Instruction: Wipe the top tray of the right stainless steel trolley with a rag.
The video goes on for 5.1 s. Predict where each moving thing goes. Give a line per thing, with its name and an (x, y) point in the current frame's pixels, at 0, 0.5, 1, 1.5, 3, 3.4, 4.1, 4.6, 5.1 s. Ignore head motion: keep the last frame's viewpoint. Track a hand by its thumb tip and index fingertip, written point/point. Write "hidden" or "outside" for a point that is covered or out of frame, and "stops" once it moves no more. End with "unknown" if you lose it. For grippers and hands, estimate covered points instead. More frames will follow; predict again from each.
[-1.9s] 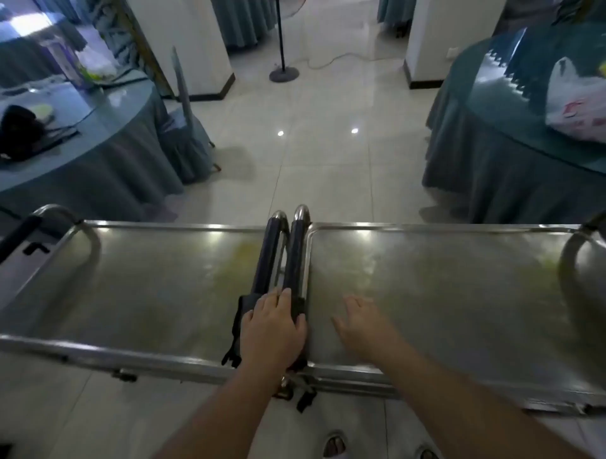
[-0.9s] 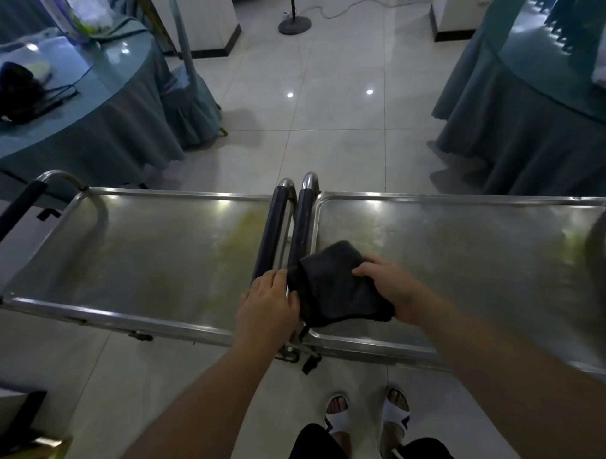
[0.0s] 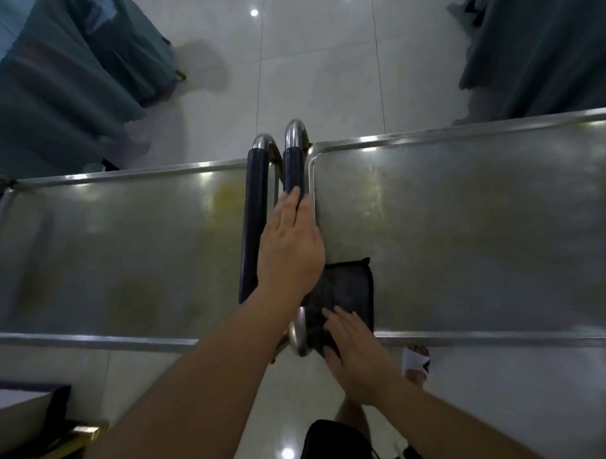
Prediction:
dark gray rag: (343, 293) (339, 216) (333, 151) (371, 280) (441, 285) (422, 179) (489, 284) (494, 184) (520, 211)
left hand: (313, 225)/(302, 194) (324, 215)/(307, 182) (328, 214)/(309, 184) (331, 215)/(311, 184) (328, 216)/(311, 187) (325, 218)/(310, 188) (330, 217)/(312, 188) stops
right hand: (325, 346)/(324, 318) (307, 254)/(318, 222) (311, 175)/(318, 152) (356, 317)/(357, 281) (413, 303)/(420, 268) (393, 190)/(400, 165) (451, 300)/(456, 266) (457, 193)/(463, 168) (478, 222)/(484, 194)

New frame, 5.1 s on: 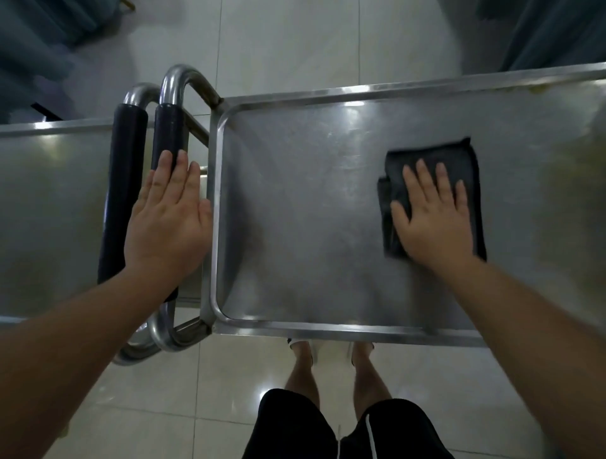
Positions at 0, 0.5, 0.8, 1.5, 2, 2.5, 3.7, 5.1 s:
dark gray rag: (433, 197) (463, 246) (464, 136) (457, 274) (267, 267) (321, 249) (340, 182) (456, 114)
right hand: (398, 205)/(411, 171) (424, 253)/(437, 217) (428, 136)/(445, 105) (421, 276)/(439, 239) (232, 279)/(245, 243) (291, 265)/(291, 227) (311, 203)/(308, 169) (428, 95)/(465, 80)

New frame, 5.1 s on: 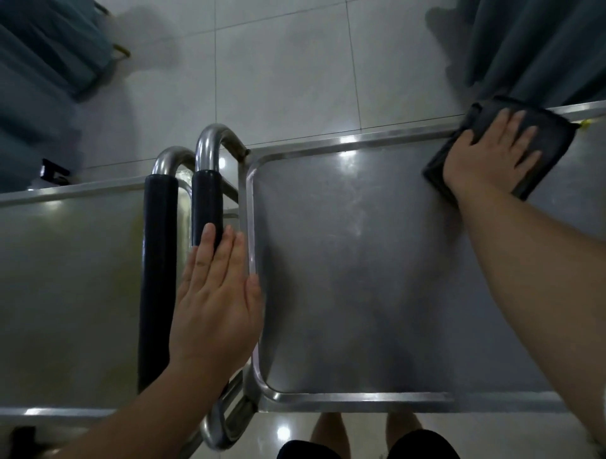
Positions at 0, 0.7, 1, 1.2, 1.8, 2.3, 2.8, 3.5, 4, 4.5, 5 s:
dark gray rag: (502, 150) (277, 222) (301, 334) (321, 349) (495, 353) outside outside (512, 287) outside (537, 225) outside
left hand: (250, 271)/(234, 232) (250, 271)/(233, 231) (253, 269)/(234, 227) (255, 271)/(238, 224) (277, 293)/(289, 250) (479, 309)/(456, 267) (480, 276)/(459, 242) (450, 271)/(424, 237) (454, 273)/(424, 237) (449, 272)/(421, 237) (448, 274)/(422, 238)
right hand: (471, 133)/(507, 115) (240, 258)/(241, 215) (252, 364)/(250, 322) (290, 383)/(286, 339) (444, 362)/(455, 316) (581, 361)/(588, 312) outside (478, 314)/(473, 271) outside (498, 235)/(509, 193) outside

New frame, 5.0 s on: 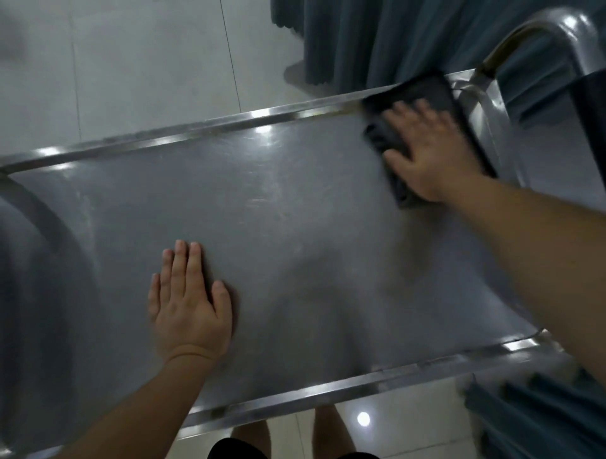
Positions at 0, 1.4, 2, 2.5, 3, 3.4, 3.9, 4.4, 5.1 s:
dark gray rag: (424, 137) (457, 105) (495, 238) (489, 280) (419, 123) (440, 285) (376, 201) (353, 191) (279, 183)
right hand: (387, 152)/(391, 113) (423, 95)/(436, 65) (451, 244)/(478, 202) (452, 292)/(454, 250) (386, 121)/(399, 87) (406, 298)/(412, 255) (341, 215)/(348, 176) (317, 202)/(332, 163) (242, 198)/(254, 156)

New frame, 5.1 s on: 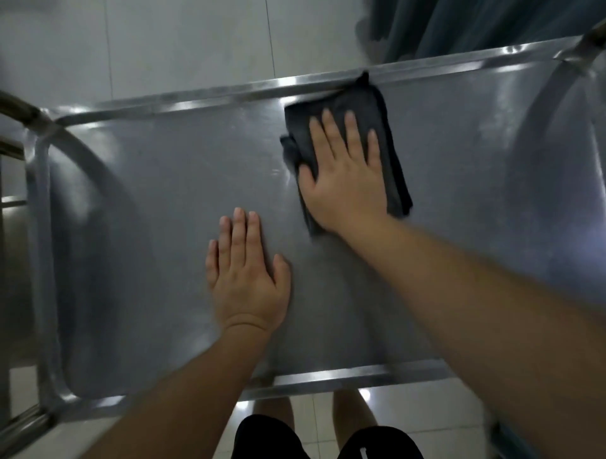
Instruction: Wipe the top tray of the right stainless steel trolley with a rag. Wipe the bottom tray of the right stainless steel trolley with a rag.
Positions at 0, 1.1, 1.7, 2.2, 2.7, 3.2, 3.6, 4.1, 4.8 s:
dark gray rag: (345, 153) (324, 297) (273, 156) (266, 332) (236, 410) outside outside (216, 418) (174, 308)
left hand: (272, 254)/(244, 215) (182, 276)/(169, 235) (186, 275)/(171, 236) (184, 275)/(170, 235) (164, 364)/(162, 321) outside outside (159, 441)/(158, 415) (151, 342)/(145, 346)
right hand: (305, 167)/(320, 122) (287, 316)/(294, 268) (229, 171)/(262, 121) (238, 352)/(245, 306) (224, 434)/(231, 427) outside outside (216, 414)/(225, 408) (178, 310)/(183, 302)

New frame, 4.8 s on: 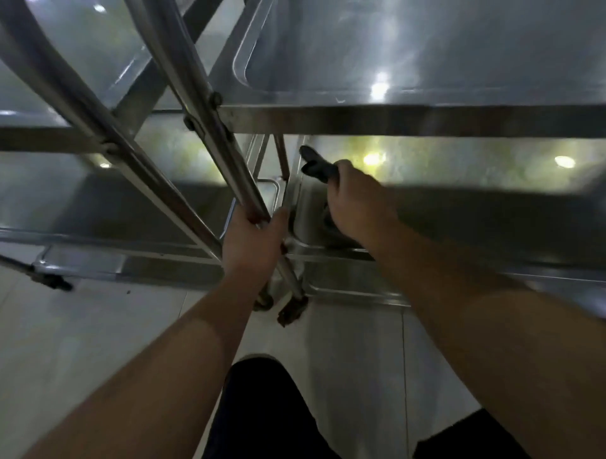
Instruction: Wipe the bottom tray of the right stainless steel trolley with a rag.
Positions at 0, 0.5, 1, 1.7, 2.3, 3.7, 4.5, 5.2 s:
dark gray rag: (324, 175) (362, 227) (329, 182) (351, 207) (317, 211) (562, 263) outside outside
left hand: (282, 208)/(268, 217) (280, 219)/(282, 230) (278, 217)/(270, 233) (279, 218)/(274, 232) (277, 210)/(274, 222) (473, 279)/(468, 246) outside (605, 312)/outside
right hand: (332, 174)/(334, 174) (340, 236)/(335, 209) (304, 179)/(309, 158) (327, 215)/(320, 190) (281, 222)/(283, 192) (531, 279)/(520, 246) outside outside

